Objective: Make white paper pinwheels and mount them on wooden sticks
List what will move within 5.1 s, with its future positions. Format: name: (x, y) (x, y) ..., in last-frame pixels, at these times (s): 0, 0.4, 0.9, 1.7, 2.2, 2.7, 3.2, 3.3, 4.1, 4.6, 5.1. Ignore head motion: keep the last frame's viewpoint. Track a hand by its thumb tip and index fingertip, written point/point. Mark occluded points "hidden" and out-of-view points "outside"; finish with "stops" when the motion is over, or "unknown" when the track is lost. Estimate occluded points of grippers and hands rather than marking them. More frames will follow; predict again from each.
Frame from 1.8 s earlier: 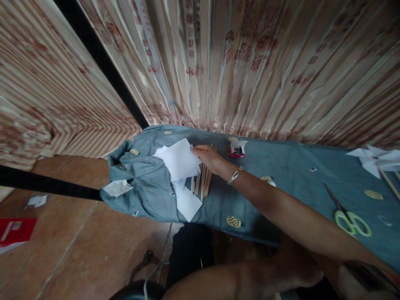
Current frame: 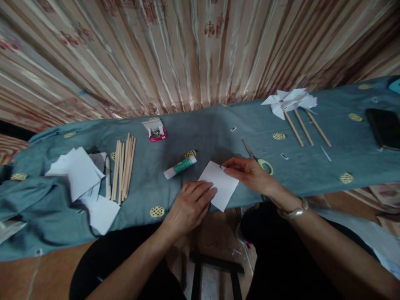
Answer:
white paper square: (218, 185) (218, 179) (215, 177) (211, 175) (211, 176) (212, 175) (213, 176) (213, 176) (217, 174) stops
left hand: (208, 200)/(216, 191) (213, 195)/(217, 190) (207, 187)/(210, 174) (221, 214)/(221, 188) (221, 215)/(220, 189) (219, 215)/(220, 190) (216, 214)/(217, 190) (211, 214)/(213, 191) (204, 214)/(210, 195) (214, 212)/(216, 187) (213, 211)/(216, 188)
right hand: (223, 171)/(222, 171) (225, 198)/(220, 181) (221, 175)/(221, 177) (216, 168)/(218, 171) (216, 168)/(218, 171) (215, 170)/(218, 169) (217, 177)/(220, 163) (220, 177)/(222, 163) (235, 172)/(225, 161) (239, 171)/(233, 160) (238, 168)/(230, 159)

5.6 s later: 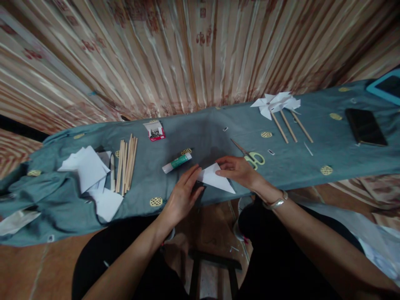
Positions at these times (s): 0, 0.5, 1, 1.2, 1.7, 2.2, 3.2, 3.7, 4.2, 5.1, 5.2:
white paper square: (216, 178) (214, 175) (218, 173) (216, 177) (211, 183) (208, 177) (207, 173) (207, 172) (207, 173) (208, 176) (208, 176)
left hand: (202, 187)/(203, 170) (200, 175)/(205, 169) (205, 183)/(211, 179) (206, 188)/(210, 186) (198, 194)/(205, 188) (198, 185)/(202, 183) (211, 201)/(213, 182) unknown
right hand: (215, 173)/(214, 165) (215, 169)/(214, 169) (222, 163)/(221, 156) (226, 167)/(222, 163) (224, 191)/(216, 188) (219, 179)/(216, 178) (216, 172)/(215, 165) (215, 171)/(214, 164) (215, 171)/(213, 164) (224, 177)/(216, 165) (227, 177)/(217, 166)

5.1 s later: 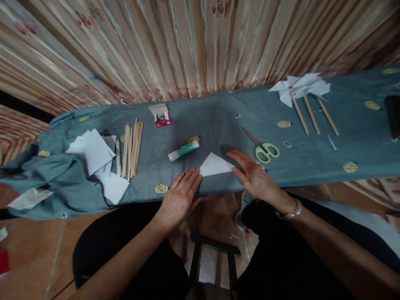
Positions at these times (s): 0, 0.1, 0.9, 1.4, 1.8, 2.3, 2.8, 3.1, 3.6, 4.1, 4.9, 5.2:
white paper square: (214, 166) (214, 166) (214, 166) (208, 155) (207, 164) (190, 164) (161, 147) (170, 136) (195, 129) (186, 120) (197, 129) (198, 130)
green-handled scissors: (259, 145) (259, 145) (259, 145) (259, 145) (259, 145) (259, 145) (259, 145) (258, 147) (249, 142) (233, 160) (226, 165) (225, 165)
left hand: (200, 195)/(204, 176) (196, 197)/(199, 178) (195, 197)/(198, 178) (190, 188)/(186, 167) (199, 169)/(202, 177) (184, 163)/(182, 175) (154, 151)/(157, 157) (164, 140)/(166, 147) (189, 134)/(188, 141) (185, 126)/(184, 129) (195, 135)/(193, 139) (195, 135)/(194, 139)
right hand: (232, 168)/(225, 155) (236, 168)/(225, 156) (230, 154)/(222, 153) (220, 162)/(217, 162) (219, 170)/(213, 172) (212, 171)/(210, 170) (229, 130)/(225, 122) (261, 149)/(268, 148) (250, 150)/(247, 144) (237, 163)/(225, 160) (232, 184)/(219, 170) (232, 184)/(219, 170)

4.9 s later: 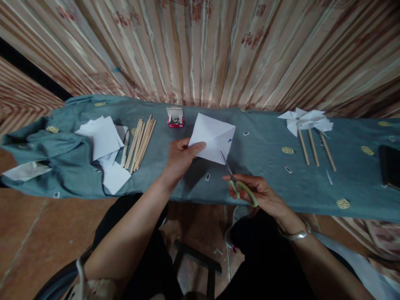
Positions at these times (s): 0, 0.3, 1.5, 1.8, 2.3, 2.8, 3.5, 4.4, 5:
white paper square: (212, 138) (212, 139) (212, 140) (211, 140) (214, 143) (216, 145) (217, 145) (217, 146) (213, 142)
green-handled scissors: (233, 178) (232, 178) (231, 178) (231, 178) (231, 178) (232, 178) (232, 177) (232, 177) (252, 173)
left hand: (209, 143)/(205, 146) (208, 143)/(206, 147) (208, 144)/(205, 148) (208, 144)/(204, 149) (209, 147)/(207, 150) (211, 150)/(209, 152) (212, 151)/(210, 152) (212, 151)/(211, 152) (209, 147)/(207, 149)
right hand: (236, 196)/(224, 181) (236, 197)/(223, 181) (232, 192)/(223, 182) (231, 192)/(224, 182) (230, 193)/(224, 182) (231, 192)/(225, 181) (231, 192)/(225, 181) (230, 192)/(225, 182) (256, 186)/(243, 180)

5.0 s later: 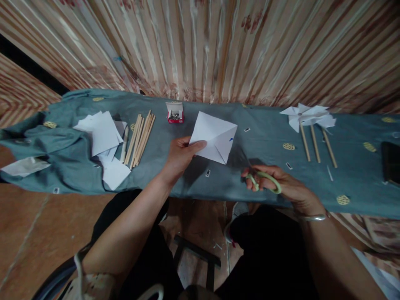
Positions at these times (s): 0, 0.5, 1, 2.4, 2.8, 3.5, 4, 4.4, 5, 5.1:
white paper square: (213, 137) (233, 169) (231, 143) (209, 137) (210, 138) (210, 138) (210, 138) (210, 137) (211, 139) (212, 140)
green-handled scissors: (252, 169) (257, 155) (257, 142) (223, 176) stops
left hand: (209, 143)/(207, 145) (225, 170)/(221, 169) (234, 157)/(231, 158) (213, 142)/(209, 141) (213, 143)/(210, 143) (214, 143)/(209, 143) (213, 143)/(209, 142) (213, 143)/(208, 143) (213, 150)/(209, 147) (213, 151)/(209, 149)
right hand: (257, 181)/(243, 176) (245, 171)/(245, 157) (238, 152)/(246, 144) (218, 192)/(214, 185) (219, 190)/(214, 184) (219, 190)/(214, 184) (217, 191)/(213, 183) (217, 190)/(214, 183) stops

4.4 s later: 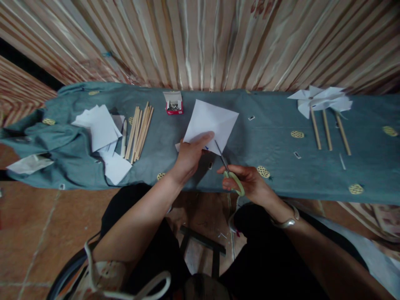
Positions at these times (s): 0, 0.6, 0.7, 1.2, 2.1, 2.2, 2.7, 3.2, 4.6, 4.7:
white paper square: (211, 127) (213, 129) (214, 130) (216, 131) (217, 132) (218, 132) (217, 133) (218, 132) (231, 153) (231, 153)
green-handled scissors: (226, 167) (227, 166) (227, 165) (228, 166) (229, 166) (229, 165) (228, 165) (229, 165) (265, 142) (263, 141)
left hand: (215, 133)/(209, 133) (215, 141)/(210, 138) (215, 142)/(211, 140) (217, 143)/(212, 142) (220, 145)/(212, 144) (219, 145)/(213, 145) (218, 146)/(212, 145) (219, 146)/(213, 145) (227, 160)/(226, 156) (229, 157)/(227, 155)
right hand: (220, 182)/(216, 175) (222, 180)/(219, 174) (222, 180)/(219, 174) (221, 180)/(218, 173) (224, 180)/(222, 173) (223, 180)/(222, 173) (224, 179)/(222, 174) (224, 178)/(222, 173) (247, 152)/(250, 144) (245, 151)/(250, 143)

